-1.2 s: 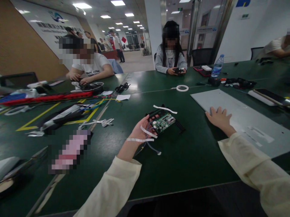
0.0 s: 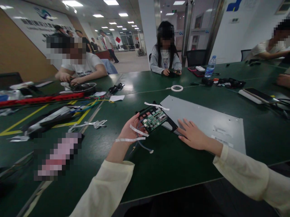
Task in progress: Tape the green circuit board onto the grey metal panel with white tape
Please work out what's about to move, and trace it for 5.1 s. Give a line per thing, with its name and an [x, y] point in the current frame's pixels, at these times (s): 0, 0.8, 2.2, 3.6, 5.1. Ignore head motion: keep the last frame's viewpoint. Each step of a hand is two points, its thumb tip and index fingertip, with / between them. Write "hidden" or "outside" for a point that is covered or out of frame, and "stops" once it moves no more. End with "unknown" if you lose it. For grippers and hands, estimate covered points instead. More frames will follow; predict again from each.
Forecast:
green circuit board in black bracket: [154, 120] [156, 120] [156, 122] [161, 127] [161, 129]
grey metal panel: [203, 125] [198, 127] [187, 128] [164, 135] [162, 134]
wavy white tape strip: [157, 105] [159, 105] [160, 107] [166, 118] [166, 118]
left hand: [141, 115]/[150, 113] [143, 115]/[150, 114] [144, 116]/[152, 115] [148, 119]/[152, 118] [156, 140]/[156, 119]
right hand: [180, 138]/[175, 128] [180, 142]/[171, 135] [205, 125]/[203, 116] [186, 126]/[181, 117] unknown

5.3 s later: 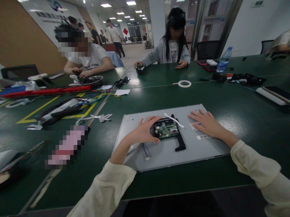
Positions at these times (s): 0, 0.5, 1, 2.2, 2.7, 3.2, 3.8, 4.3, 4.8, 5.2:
crinkled white tape strip: hidden hidden hidden hidden hidden hidden hidden [150, 131] [163, 134] [171, 137]
left hand: [160, 141]/[163, 118] [161, 140]/[162, 117] [161, 129]/[161, 115] [169, 116]/[172, 114] [169, 118]/[173, 114] [169, 117]/[173, 115] [168, 118]/[173, 115] [169, 114]/[171, 112] [164, 98]/[177, 98] [171, 102]/[185, 100]
right hand: [194, 125]/[189, 116] [194, 125]/[189, 116] [195, 123]/[189, 116] [185, 125]/[180, 125] [184, 127]/[179, 127] [185, 128]/[179, 127] [184, 130]/[177, 126] [189, 127]/[184, 128] [182, 130]/[176, 124] [180, 136]/[177, 130]

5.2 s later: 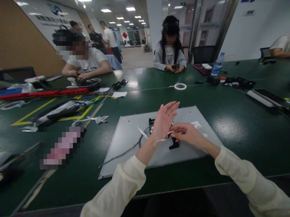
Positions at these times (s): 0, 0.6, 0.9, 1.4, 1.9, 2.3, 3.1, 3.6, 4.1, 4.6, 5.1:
crinkled white tape strip: [164, 138] [174, 131] [176, 137] [175, 138] [175, 138] stops
left hand: [163, 104]/[176, 103] [173, 126]/[174, 131] [174, 137]/[171, 145] [171, 136]/[168, 143] [170, 139]/[168, 143] [170, 140]/[167, 143] [157, 134]/[154, 140] [138, 121]/[136, 123] [139, 128]/[138, 128] [140, 125]/[138, 126] [139, 126]/[139, 123]
right hand: [172, 137]/[170, 132] [180, 129]/[180, 129] [179, 134]/[183, 135] [181, 134]/[182, 135] [181, 135]/[182, 135] [179, 135]/[182, 135] [183, 129]/[180, 124] [181, 130]/[179, 121] stops

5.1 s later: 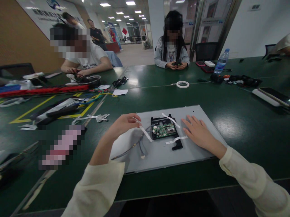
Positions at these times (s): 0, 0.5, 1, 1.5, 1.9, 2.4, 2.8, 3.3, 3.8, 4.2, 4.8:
left hand: [141, 124]/[141, 122] [143, 129]/[143, 126] [144, 134]/[146, 125] [145, 135]/[146, 124] [146, 133]/[145, 118] [144, 134]/[143, 132] [147, 140]/[144, 130] [147, 142]/[143, 128] [146, 134]/[141, 127] [145, 133]/[140, 128] [144, 130]/[140, 127]

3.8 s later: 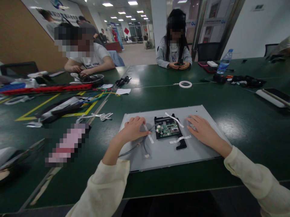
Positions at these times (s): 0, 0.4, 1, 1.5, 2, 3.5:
green circuit board in black bracket: [167, 128] [167, 128] [167, 128] [167, 128] [173, 122] [226, 107]
grey metal panel: [166, 137] [166, 137] [166, 137] [166, 137] [176, 130] [233, 117]
straight white tape strip: [149, 134] [149, 134] [149, 134] [148, 133] [156, 124] [209, 101]
wavy white tape strip: [175, 119] [175, 119] [175, 119] [175, 119] [181, 114] [236, 105]
crinkled white tape strip: [180, 139] [180, 139] [180, 139] [180, 139] [185, 132] [232, 121]
left hand: [149, 133]/[145, 126] [149, 132]/[144, 126] [148, 129]/[144, 126] [143, 124]/[141, 126] [141, 119]/[140, 120] [143, 120]/[142, 122]
right hand: [189, 128]/[186, 120] [188, 129]/[185, 120] [188, 129]/[185, 120] [187, 130]/[182, 120] [192, 125]/[190, 115] [231, 129]/[237, 114]

